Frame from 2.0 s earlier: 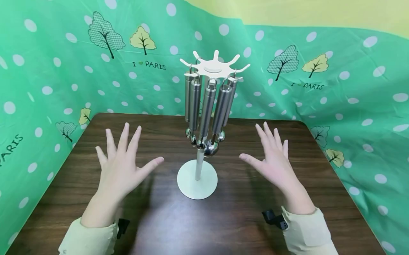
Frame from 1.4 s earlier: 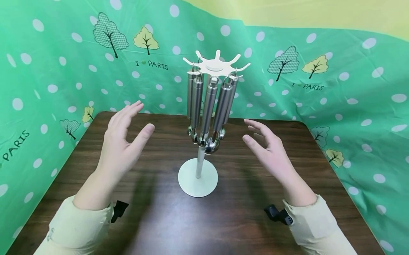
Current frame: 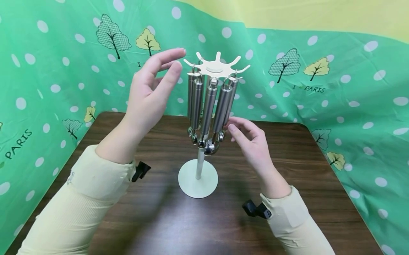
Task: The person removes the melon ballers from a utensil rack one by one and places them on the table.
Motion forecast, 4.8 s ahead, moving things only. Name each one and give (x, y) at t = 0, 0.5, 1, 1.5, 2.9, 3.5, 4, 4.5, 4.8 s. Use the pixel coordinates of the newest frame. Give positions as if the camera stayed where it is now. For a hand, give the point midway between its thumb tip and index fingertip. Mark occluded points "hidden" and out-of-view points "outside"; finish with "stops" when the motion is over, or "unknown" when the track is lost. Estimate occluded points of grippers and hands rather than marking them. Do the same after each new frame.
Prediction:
small steel melon baller: (229, 110) (229, 112) (238, 106) (248, 108) (256, 133) (252, 139) (248, 145) (241, 152) (241, 156)
left hand: (186, 59) (198, 60) (202, 63) (202, 64) stops
right hand: (235, 124) (231, 126) (236, 125) (245, 126) (255, 146) (253, 151) (250, 155) (245, 163) (244, 165)

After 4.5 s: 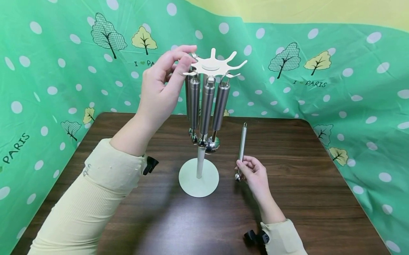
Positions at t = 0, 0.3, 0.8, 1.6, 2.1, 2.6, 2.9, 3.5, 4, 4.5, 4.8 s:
small steel melon baller: (242, 151) (241, 154) (240, 159) (235, 164) (234, 165) (231, 165) (230, 165) stops
left hand: (196, 63) (195, 63) (196, 63) (196, 62) (196, 63) (195, 63) (195, 64) (195, 63) (196, 57) (200, 50) (200, 55)
right hand: (246, 161) (244, 164) (244, 167) (241, 171) (240, 170) (238, 170) (238, 170) (241, 167) (244, 158) (239, 146) (235, 141)

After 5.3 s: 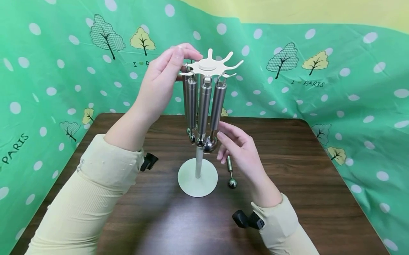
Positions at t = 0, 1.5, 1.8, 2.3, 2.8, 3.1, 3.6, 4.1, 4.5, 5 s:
large steel melon baller: (216, 115) (232, 123) (234, 128) (232, 136) (235, 138) (234, 141) (232, 144) (232, 148) (234, 151) (231, 157)
white rotating utensil rack: (202, 129) (200, 130) (199, 130) (198, 130) (196, 129) (194, 130) stops
left hand: (198, 54) (197, 58) (195, 60) (193, 63) (192, 66) (191, 68) (187, 68) (187, 64) (186, 65) (187, 69)
right hand: (224, 130) (229, 144) (234, 147) (237, 151) (239, 151) (239, 153) (237, 155) (238, 157) (239, 158) (238, 162)

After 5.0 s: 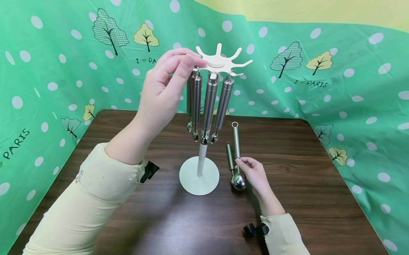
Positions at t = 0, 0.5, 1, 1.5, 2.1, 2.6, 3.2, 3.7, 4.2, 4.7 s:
large steel melon baller: (237, 156) (237, 160) (238, 163) (236, 166) (236, 167) (236, 168) (238, 168) (243, 167) stops
right hand: (243, 162) (243, 166) (243, 167) (241, 170) (242, 170) (242, 171) (243, 171) (249, 170) stops

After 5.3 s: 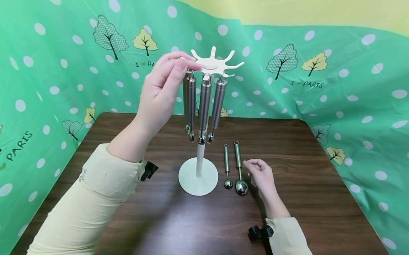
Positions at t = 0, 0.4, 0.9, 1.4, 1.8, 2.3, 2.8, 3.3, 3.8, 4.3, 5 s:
small steel melon baller: (217, 109) (217, 109) (217, 109) (217, 109) (217, 109) (217, 109) (217, 109) (218, 111) (226, 113) (241, 122) (248, 132)
right hand: (252, 164) (251, 160) (249, 150) (243, 148) (239, 148) (235, 140) (227, 127) (220, 130) (229, 132) (239, 140) (249, 147)

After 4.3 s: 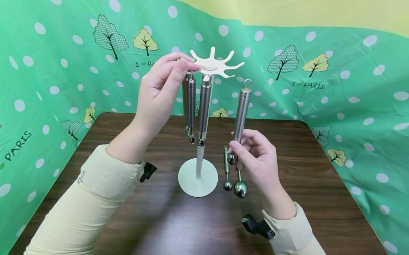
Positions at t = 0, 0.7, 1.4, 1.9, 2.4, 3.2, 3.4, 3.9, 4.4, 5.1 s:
small steel melon baller: (240, 123) (248, 133) (247, 138) (245, 140) (244, 144) (242, 150) (243, 151) (246, 154) (248, 156) (249, 158)
right hand: (239, 142) (248, 148) (248, 151) (247, 153) (246, 154) (246, 159) (247, 160) (249, 163) (251, 164) (253, 165)

